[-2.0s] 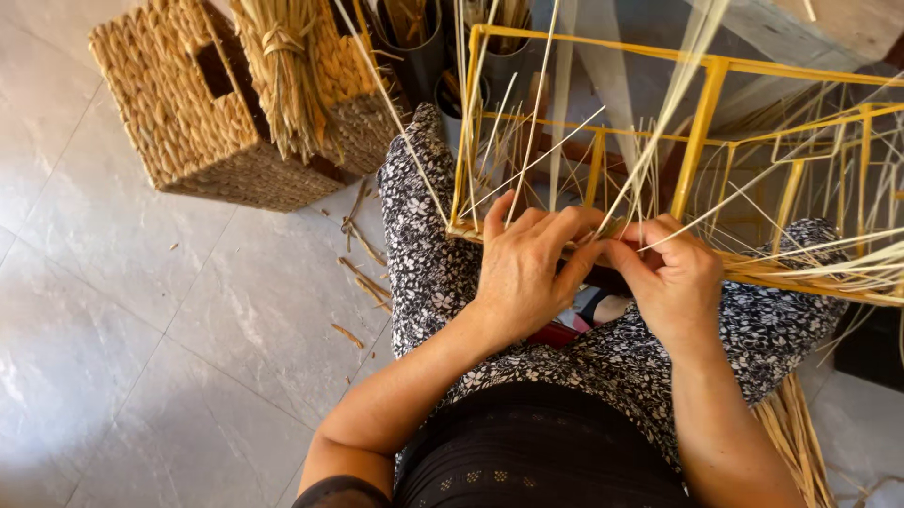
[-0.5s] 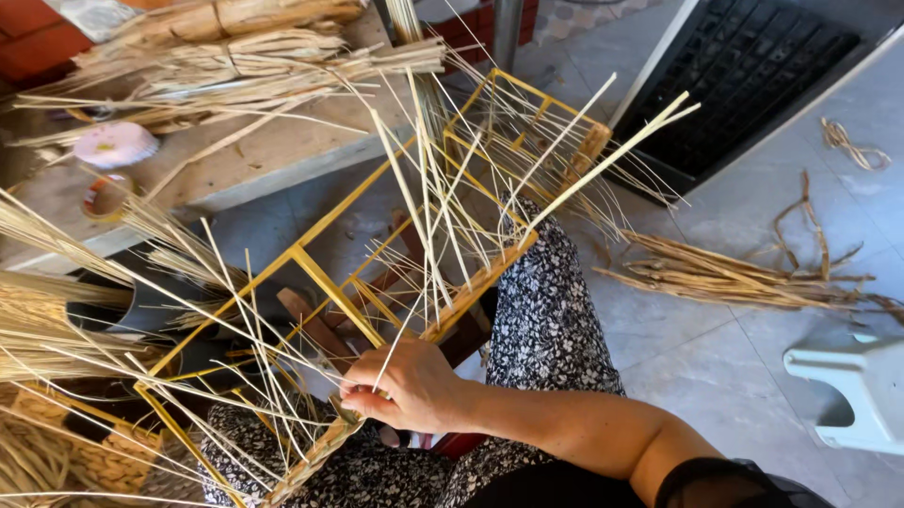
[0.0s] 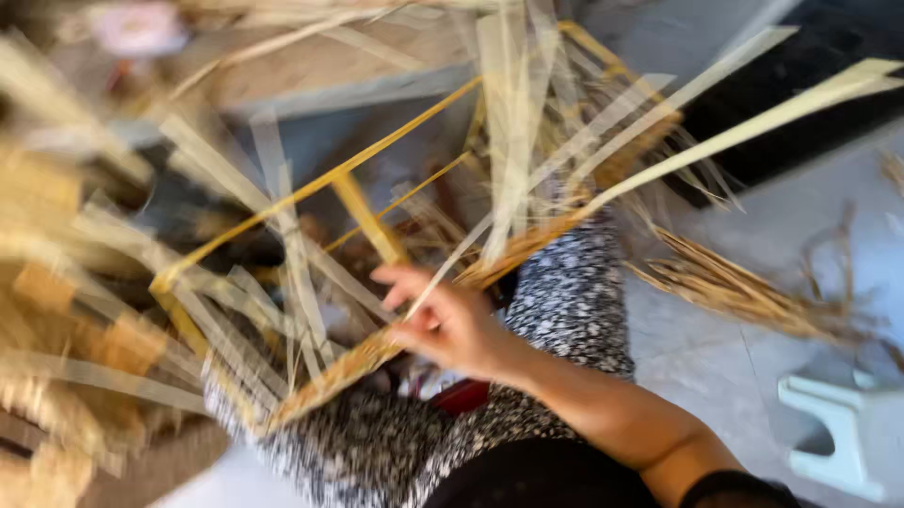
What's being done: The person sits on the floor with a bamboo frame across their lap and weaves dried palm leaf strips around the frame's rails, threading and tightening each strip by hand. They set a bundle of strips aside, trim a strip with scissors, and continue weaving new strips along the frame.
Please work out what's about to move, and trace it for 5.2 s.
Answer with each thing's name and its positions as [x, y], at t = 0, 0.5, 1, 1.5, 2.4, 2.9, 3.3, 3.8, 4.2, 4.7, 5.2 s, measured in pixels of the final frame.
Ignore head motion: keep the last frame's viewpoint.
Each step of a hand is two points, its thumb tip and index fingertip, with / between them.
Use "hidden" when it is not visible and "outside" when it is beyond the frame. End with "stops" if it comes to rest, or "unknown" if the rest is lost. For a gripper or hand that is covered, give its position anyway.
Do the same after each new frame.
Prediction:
yellow basket frame with spokes: [403, 233] [439, 178] stops
thin dried leaf strip: hidden hidden [149, 417] [195, 405] [355, 449] [402, 396] [349, 427] [269, 479] hidden hidden hidden
long dried leaf strip: hidden hidden hidden hidden hidden hidden hidden hidden hidden [121, 454] [268, 432]
left hand: [307, 454]/[326, 450] [116, 455]/[131, 427] [113, 417]/[123, 405] [180, 444]/[194, 439] outside outside outside [269, 479]/[264, 469] [80, 429]/[100, 422] [150, 462]/[180, 454] [408, 495]/[398, 502]
right hand: [394, 335]/[385, 281] [472, 306]/[469, 304] [441, 348]/[435, 347] [420, 364]/[413, 359] [315, 485]/[306, 485] [363, 395]/[363, 403] [380, 376]/[361, 373] [374, 395]/[361, 394] [363, 424]/[350, 425] [358, 439]/[348, 441] [307, 467]/[283, 445]

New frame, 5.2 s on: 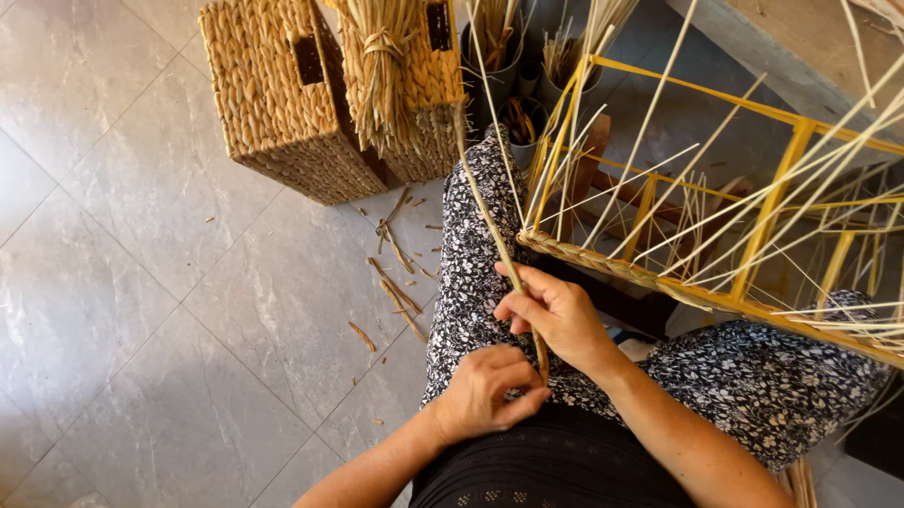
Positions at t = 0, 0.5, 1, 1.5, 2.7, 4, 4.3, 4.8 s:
long dried leaf strip: [501, 247] [525, 259] [592, 313] [578, 299] [620, 373] [628, 416] [590, 385] [638, 359]
left hand: [543, 393]/[530, 387] [569, 278]/[584, 269] [557, 248]/[573, 244] [477, 210]/[492, 210] [697, 401]/[713, 382] [651, 379]/[667, 370] [628, 367]/[632, 360] [627, 372]/[628, 360]
right hand: [504, 298]/[493, 264] [617, 362]/[585, 360] [682, 424]/[661, 434] [736, 417]/[722, 410] [797, 422]/[784, 379] [732, 397]/[726, 385] outside outside

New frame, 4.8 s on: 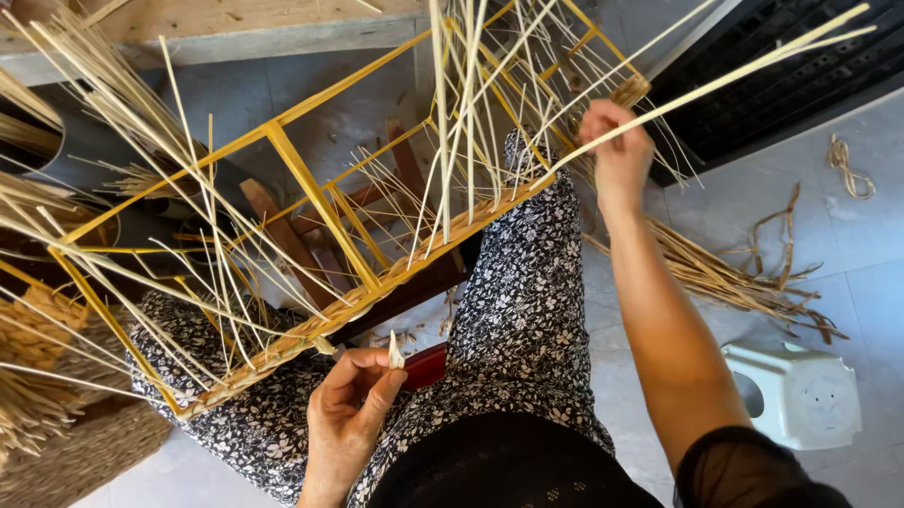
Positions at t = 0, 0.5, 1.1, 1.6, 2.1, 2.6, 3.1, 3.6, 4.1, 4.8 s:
long dried leaf strip: [395, 356] [348, 346] [342, 391] [321, 416] [328, 417] [341, 417] [360, 435] [366, 411] [362, 388] [382, 425]
metal scissors: hidden hidden [511, 429] [411, 414] [419, 422] [458, 395] [467, 403] [546, 355] [613, 133] hidden
left hand: [395, 376]/[391, 364] [366, 362]/[361, 354] [376, 394]/[371, 379] [363, 412]/[363, 387] [372, 406]/[372, 390] [374, 410]/[364, 407] [374, 426]/[370, 419] [367, 419]/[362, 409] [353, 409]/[356, 383] [448, 383]/[443, 371]
right hand: [585, 95]/[587, 79] [557, 75]/[565, 53] [491, 436]/[491, 354] [424, 461]/[405, 369] [416, 460]/[399, 372] [467, 452]/[432, 349] [496, 467]/[446, 364] [530, 377]/[523, 298] [583, 110]/[614, 66] [514, 325]/[507, 305]

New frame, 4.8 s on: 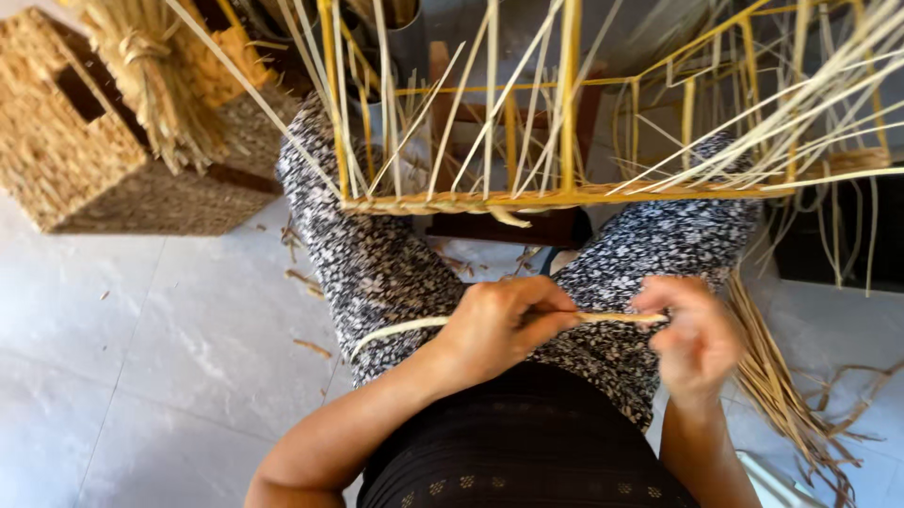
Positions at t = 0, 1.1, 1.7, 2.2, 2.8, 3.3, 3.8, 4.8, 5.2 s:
yellow basket frame with spokes: [593, 99] [593, 99] [593, 99] [593, 99] [560, 98] [504, 98] [511, 128] [602, 86] [602, 86]
long dried leaf strip: [501, 319] [597, 259] [508, 271] hidden hidden hidden hidden hidden [554, 284]
left hand: [570, 321]/[567, 308] [448, 277]/[455, 267] [469, 260]/[471, 251] [471, 252]/[474, 242] [473, 235]/[502, 243] [473, 219]/[492, 215] [461, 245]/[473, 250] [472, 235]/[490, 222] [529, 308]/[543, 277]
right hand: [663, 306]/[663, 286] [752, 260]/[746, 249] [534, 250]/[550, 223] [529, 216]/[526, 195] [458, 214]/[458, 201] [428, 205]/[431, 198] [444, 230]/[449, 227] [506, 260]/[523, 262] [603, 332]/[604, 325]

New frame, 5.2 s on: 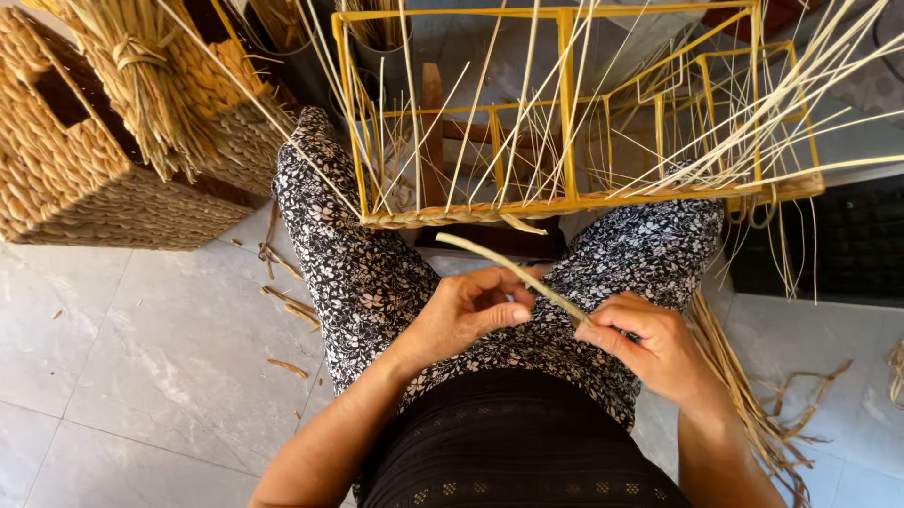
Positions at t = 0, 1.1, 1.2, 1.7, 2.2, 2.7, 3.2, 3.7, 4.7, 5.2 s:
yellow basket frame with spokes: [582, 116] [582, 116] [575, 121] [564, 135] stops
long dried leaf strip: [544, 289] [610, 229] [596, 228] [542, 234] [531, 232] [519, 231] [493, 225] [535, 240] [570, 277] [571, 280]
left hand: [522, 312]/[532, 284] [479, 223]/[480, 194] [492, 215]/[491, 173] [474, 229]/[475, 212] [449, 231]/[467, 216] [480, 226]/[473, 218] [481, 233]/[467, 224] [477, 219]/[465, 223] [477, 234]/[470, 217] [478, 232]/[461, 208]
right hand: [586, 335]/[587, 329] [606, 233]/[608, 223] [591, 236]/[594, 224] [550, 249]/[553, 237] [544, 247]/[548, 239] [532, 245]/[542, 231] [499, 209]/[502, 207] [557, 205]/[549, 185] [490, 209]/[483, 199] [487, 223]/[485, 215]

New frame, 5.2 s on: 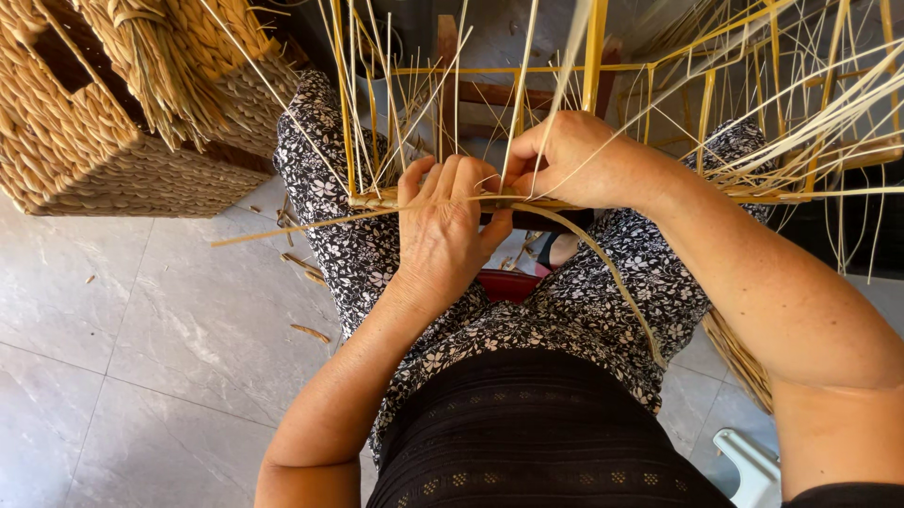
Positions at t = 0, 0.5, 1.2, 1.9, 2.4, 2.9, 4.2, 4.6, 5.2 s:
long dried leaf strip: [607, 265] [608, 267] [609, 268] [523, 204] [546, 210] [558, 245] [529, 86] [555, 84] [531, 93]
left hand: [504, 206]/[487, 180] [502, 202]/[489, 187] [501, 209]/[494, 186] [506, 190]/[496, 192] [518, 203]/[506, 197] [512, 190]/[502, 188] [512, 186]/[498, 196] [506, 190]/[502, 194] [516, 214]/[506, 201]
right hand: [514, 195]/[512, 186] [514, 197]/[518, 193] [517, 195]/[510, 192] [512, 213]/[519, 207] [535, 215]/[558, 197] [568, 273]/[563, 257] [521, 22]/[526, 23] outside/[571, 11] [522, 93]/[518, 95]

